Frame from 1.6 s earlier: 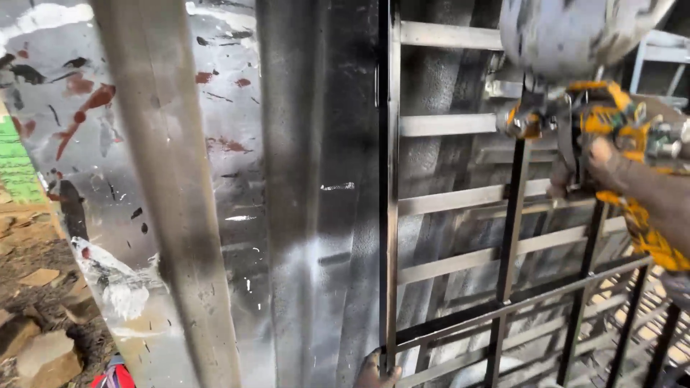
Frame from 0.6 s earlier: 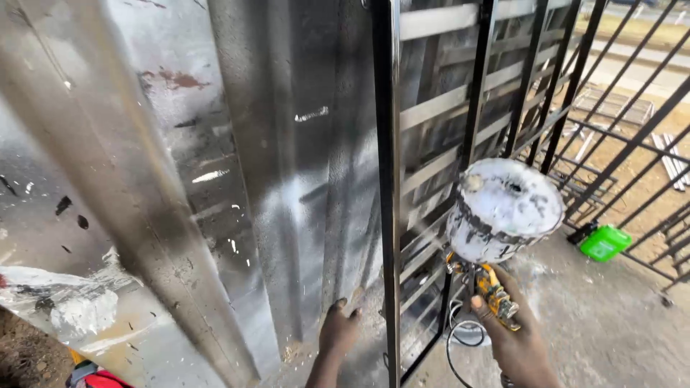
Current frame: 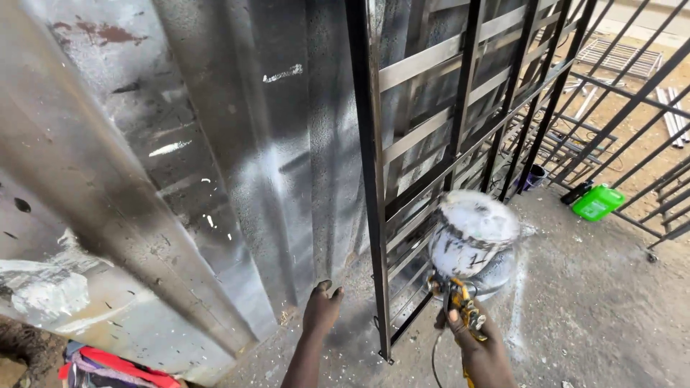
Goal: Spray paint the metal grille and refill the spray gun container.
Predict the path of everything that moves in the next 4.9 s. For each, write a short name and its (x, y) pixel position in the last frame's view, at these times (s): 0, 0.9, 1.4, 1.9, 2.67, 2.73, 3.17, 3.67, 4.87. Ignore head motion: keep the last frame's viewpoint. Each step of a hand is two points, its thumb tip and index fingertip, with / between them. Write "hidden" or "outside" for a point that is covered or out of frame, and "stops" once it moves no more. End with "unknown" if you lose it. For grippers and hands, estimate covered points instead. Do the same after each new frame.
yellow spray gun with white paint cup: (464, 269) (454, 281) (458, 284) (509, 215) (524, 113) (527, 117) (488, 100) (499, 92) (440, 349)
left hand: (342, 286)/(330, 281) (347, 309)/(339, 308) (352, 310)/(344, 310) (366, 295)/(357, 299) (379, 362)/(370, 366) (381, 360)/(372, 364) unknown
right hand: (451, 311)/(454, 293) (427, 317)/(431, 304) (448, 326)/(457, 313) (489, 256)/(479, 248) (520, 154)/(505, 156) (528, 151)/(493, 147) (509, 129)/(477, 141) (493, 134)/(476, 138) (445, 377)/outside

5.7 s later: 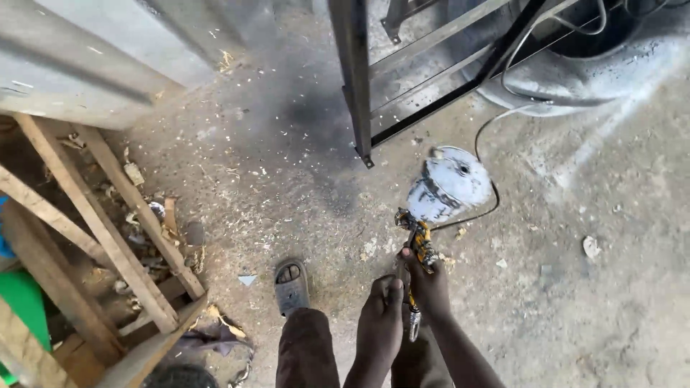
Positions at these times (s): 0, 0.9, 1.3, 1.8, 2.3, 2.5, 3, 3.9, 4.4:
yellow spray gun with white paint cup: (433, 210) (417, 220) (510, 238) outside (417, 201) (386, 187) (406, 197) (593, 201) outside
left hand: (396, 282)/(400, 284) (323, 279)/(335, 274) (328, 305)/(362, 280) (393, 294)/(437, 264) (304, 292)/(319, 273) (299, 286)/(315, 272) (300, 274)/(319, 266) (506, 229)/(494, 233) (589, 167)/(571, 181)
right hand: (404, 250)/(404, 265) (368, 249)/(387, 268) (409, 270)/(425, 288) (473, 210)/(496, 214) (347, 230)/(359, 232) (335, 232)/(353, 229) (358, 245)/(364, 247) (557, 245)/(552, 239) (649, 134)/(626, 129)

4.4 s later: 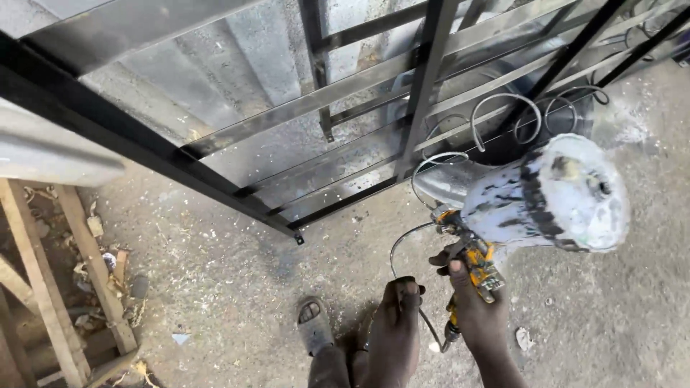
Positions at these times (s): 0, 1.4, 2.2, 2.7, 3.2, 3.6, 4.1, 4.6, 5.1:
yellow spray gun with white paint cup: (507, 221) (403, 237) (449, 242) (537, 295) (625, 348) (559, 216) (576, 185) (664, 158) (546, 191)
left hand: (411, 285)/(416, 290) (345, 296)/(361, 294) (307, 238)/(325, 239) (385, 101)/(381, 109) outside outside/(511, 34) (535, 3)/(477, 39) (536, 1)/(477, 30) (537, 0)/(483, 30)
right hand: (453, 264)/(448, 255) (374, 284)/(368, 278) (413, 293)/(408, 284) outside/(601, 375) (617, 345)/(621, 317) (542, 248)/(538, 236) (538, 220)/(531, 215) (607, 187)/(597, 187) (533, 225)/(522, 209)

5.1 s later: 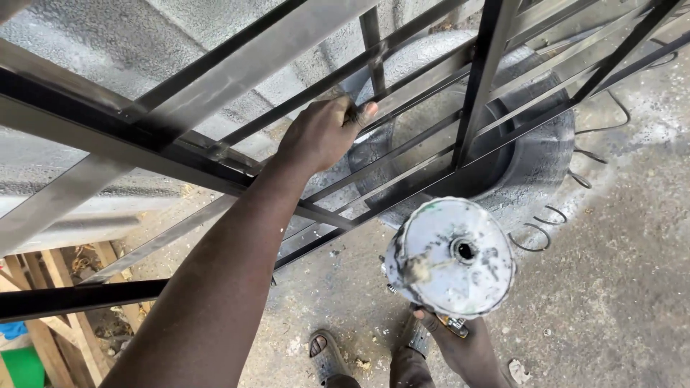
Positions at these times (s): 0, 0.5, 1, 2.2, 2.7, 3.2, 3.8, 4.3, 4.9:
yellow spray gun with white paint cup: (445, 272) (593, 232) (558, 234) (682, 159) outside outside outside outside outside
left hand: (375, 104)/(356, 117) (369, 107)/(349, 122) (408, 44)/(401, 78) (370, 71)/(363, 93) (396, 51)/(384, 53) outside outside outside outside
right hand: (420, 316)/(425, 289) (516, 271)/(523, 264) (518, 270)/(520, 261) (636, 210)/(615, 203) outside/(678, 188) (674, 192)/(678, 184) outside outside outside

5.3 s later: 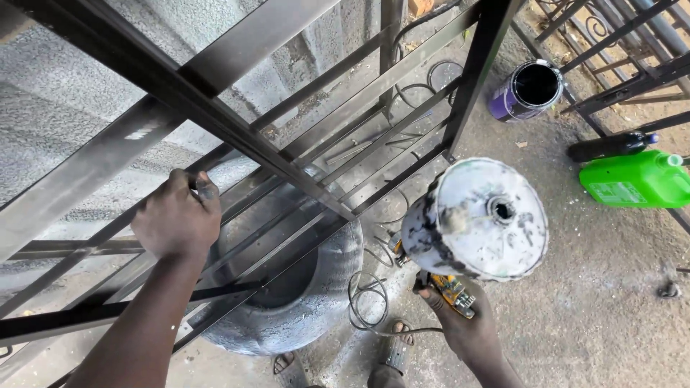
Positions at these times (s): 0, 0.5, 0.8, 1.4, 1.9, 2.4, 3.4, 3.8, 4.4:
yellow spray gun with white paint cup: (458, 242) (562, 204) (498, 212) (489, 218) (527, 206) (440, 239) (343, 285) (304, 308) (411, 272)
left hand: (201, 173)/(191, 194) (199, 175)/(191, 197) (197, 174)/(189, 194) (195, 171)/(187, 195) (191, 173)/(184, 198) (194, 172)/(188, 195) (208, 166)/(198, 185) (216, 172)/(198, 184) (209, 166)/(200, 184)
right hand: (425, 293)/(430, 273) (495, 239)/(494, 253) (455, 254)/(454, 253) (454, 259)/(448, 267) (478, 241)/(471, 246) (428, 282)/(426, 277) (326, 345)/(334, 330) (295, 359)/(299, 349) (371, 316)/(390, 326)

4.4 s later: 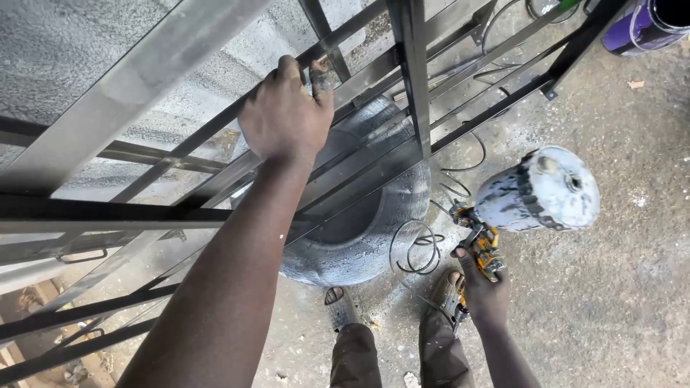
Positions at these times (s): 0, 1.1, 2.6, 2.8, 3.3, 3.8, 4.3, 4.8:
yellow spray gun with white paint cup: (507, 213) (496, 210) (290, 308) (265, 317) (340, 302) (274, 311) (256, 318) (156, 352)
left hand: (316, 64)/(301, 88) (323, 62)/(313, 72) (263, 373)/(270, 369) (256, 379)/(267, 372) (251, 372)/(259, 362) (284, 381)/(278, 365) outside/(234, 385) outside
right hand: (457, 256)/(473, 269) (444, 255)/(447, 261) (267, 351)/(274, 344) (250, 363)/(262, 351) (304, 332)/(339, 337) (266, 355)/(272, 348) (236, 352)/(259, 353) outside

